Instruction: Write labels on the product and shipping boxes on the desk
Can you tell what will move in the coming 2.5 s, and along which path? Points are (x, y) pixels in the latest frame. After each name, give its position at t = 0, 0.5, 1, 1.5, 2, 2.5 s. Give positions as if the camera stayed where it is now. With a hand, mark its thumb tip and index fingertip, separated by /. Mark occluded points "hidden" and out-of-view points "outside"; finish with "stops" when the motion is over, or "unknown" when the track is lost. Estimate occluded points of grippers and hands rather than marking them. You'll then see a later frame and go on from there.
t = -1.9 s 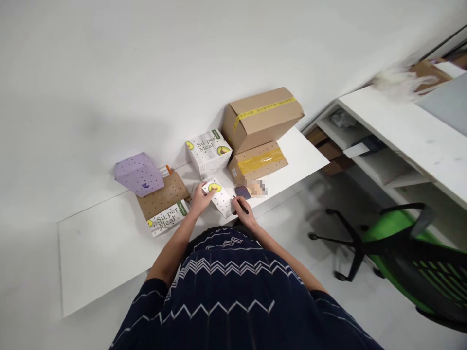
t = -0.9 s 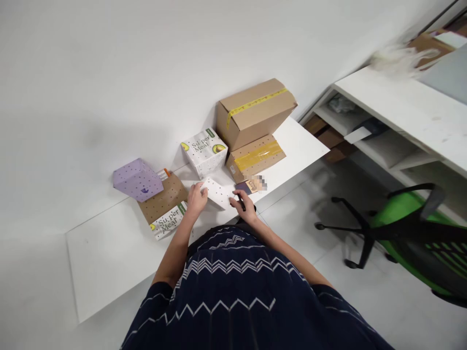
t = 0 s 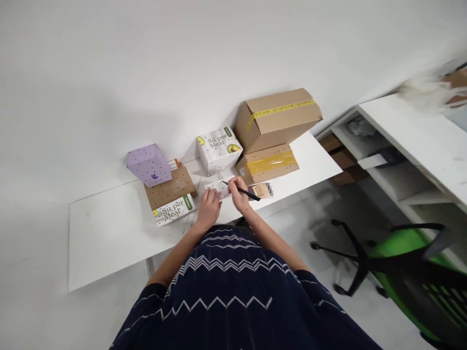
black pen: (243, 192) (239, 189) (233, 187) (232, 188) (265, 193) (231, 201)
right hand: (229, 181)/(229, 186) (225, 179)/(224, 186) (222, 179)/(225, 188) (221, 179)/(226, 188) (249, 186)/(245, 196) (233, 202)/(237, 201)

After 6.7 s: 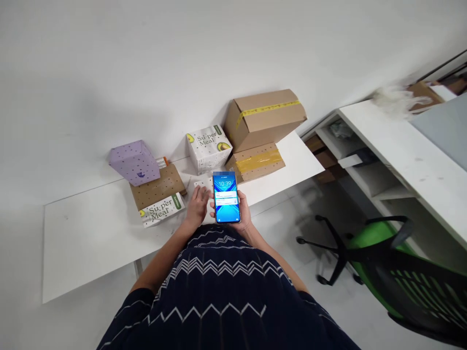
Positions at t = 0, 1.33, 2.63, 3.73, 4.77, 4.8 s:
small white dotted avocado box: (206, 188) (212, 187) (215, 170) stops
white Super Meal box: (162, 210) (162, 210) (163, 209) (207, 197) stops
smartphone with picture case: (226, 197) (247, 198) stops
left hand: (204, 200)/(211, 193) (207, 197)/(207, 182) (184, 206)/(172, 188) (195, 196)/(191, 190) (197, 210)/(187, 190) (197, 211)/(188, 191)
right hand: (235, 191)/(216, 191) (244, 194)/(253, 195) (231, 201)/(233, 196) (221, 203)/(216, 192) (217, 212)/(214, 193) (219, 211)/(214, 194)

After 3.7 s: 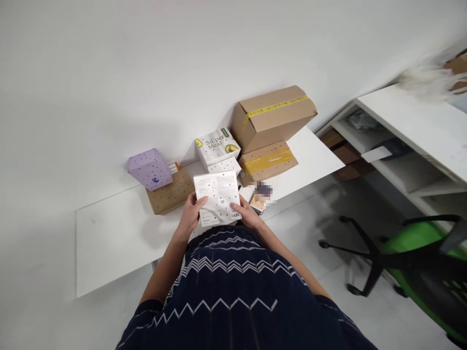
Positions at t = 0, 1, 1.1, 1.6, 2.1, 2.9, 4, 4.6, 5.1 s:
white Super Meal box: (217, 198) (215, 198) (215, 199) (211, 203) (211, 204) (211, 207) (218, 199) (220, 198) (220, 193)
black pen: (239, 188) (239, 188) (239, 188) (235, 196) (235, 195) (233, 201) (257, 200) (249, 199) (271, 195)
left hand: (206, 197)/(202, 192) (209, 211)/(199, 192) (209, 212)/(199, 193) (209, 215)/(197, 200) unknown
right hand: (232, 204)/(227, 193) (229, 213)/(224, 195) (231, 212)/(225, 195) (239, 199)/(233, 195) (236, 201)/(237, 201) (225, 199)/(224, 198) (250, 193)/(248, 200) (239, 196)/(239, 201) (262, 184)/(252, 190)

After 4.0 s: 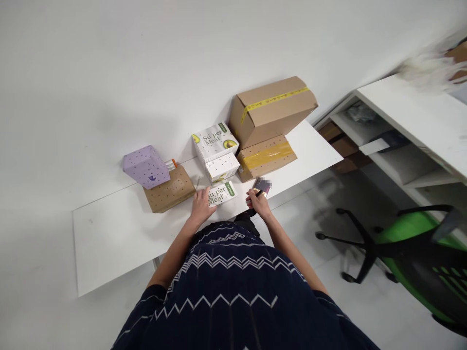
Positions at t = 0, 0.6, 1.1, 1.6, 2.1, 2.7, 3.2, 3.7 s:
black pen: (256, 195) (248, 195) (270, 190) (247, 185) (243, 182) (242, 184) (244, 182) (240, 193)
left hand: (215, 206)/(210, 187) (211, 209)/(202, 193) (220, 199)/(214, 182) (221, 201)/(217, 185) (226, 195)/(229, 190) stops
right hand: (249, 189)/(247, 195) (238, 192)/(238, 197) (261, 180)/(251, 186) (235, 179)/(233, 180) (229, 181)/(229, 183) (228, 182)/(228, 184) (230, 180)/(230, 183) (239, 201)/(240, 201)

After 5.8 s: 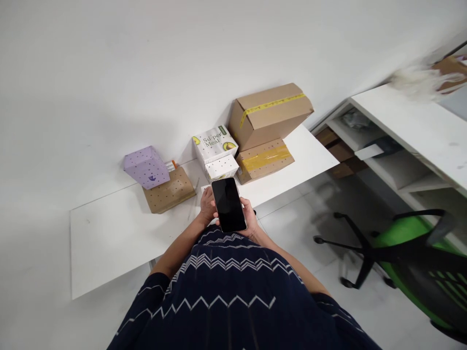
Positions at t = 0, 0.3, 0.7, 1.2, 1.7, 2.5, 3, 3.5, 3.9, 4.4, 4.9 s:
white Super Meal box: (209, 191) (209, 190) (209, 190) (217, 189) (219, 191) (218, 190) (217, 192) (217, 193) (209, 197) (204, 165) (204, 127)
smartphone with picture case: (229, 205) (229, 205) (230, 204) (240, 202) (256, 201) (248, 198) stops
right hand: (236, 196)/(217, 201) (236, 197)/(217, 203) (237, 196)/(219, 200) (250, 196)/(232, 196) (252, 197)/(259, 198) (243, 191)/(245, 191) (297, 341)/(280, 309) (259, 205)/(252, 193) (238, 205)/(234, 204) (237, 204)/(233, 202) (237, 208)/(233, 208)

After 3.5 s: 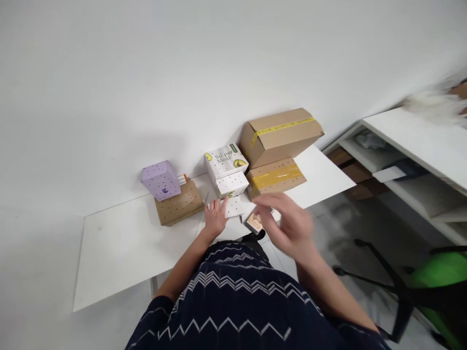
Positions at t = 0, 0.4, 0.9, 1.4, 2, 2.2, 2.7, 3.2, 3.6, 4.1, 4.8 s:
white Super Meal box: (228, 208) (220, 212) (217, 180) (218, 145) stops
purple dotted box: (161, 181) (161, 181) (161, 181) (161, 181) (161, 179) (170, 180) (223, 213) (224, 210) (225, 213) (225, 206) (228, 218)
left hand: (227, 216)/(227, 198) (219, 221)/(216, 204) (203, 195)/(192, 178) (209, 164)/(196, 153) (173, 180)/(151, 174) (161, 185)/(146, 182) (211, 214)/(203, 205) (225, 228)/(216, 206) (226, 228)/(218, 210) (226, 218)/(210, 200) (216, 212)/(216, 210)
right hand: (273, 224)/(265, 211) (248, 222)/(244, 221) (247, 221)/(243, 219) (247, 226)/(243, 225) (245, 226)/(240, 226) (241, 227)/(240, 226) (248, 216)/(238, 213) (242, 215)/(238, 216) (241, 212)/(238, 209) (243, 205)/(241, 205) (240, 222)/(238, 218)

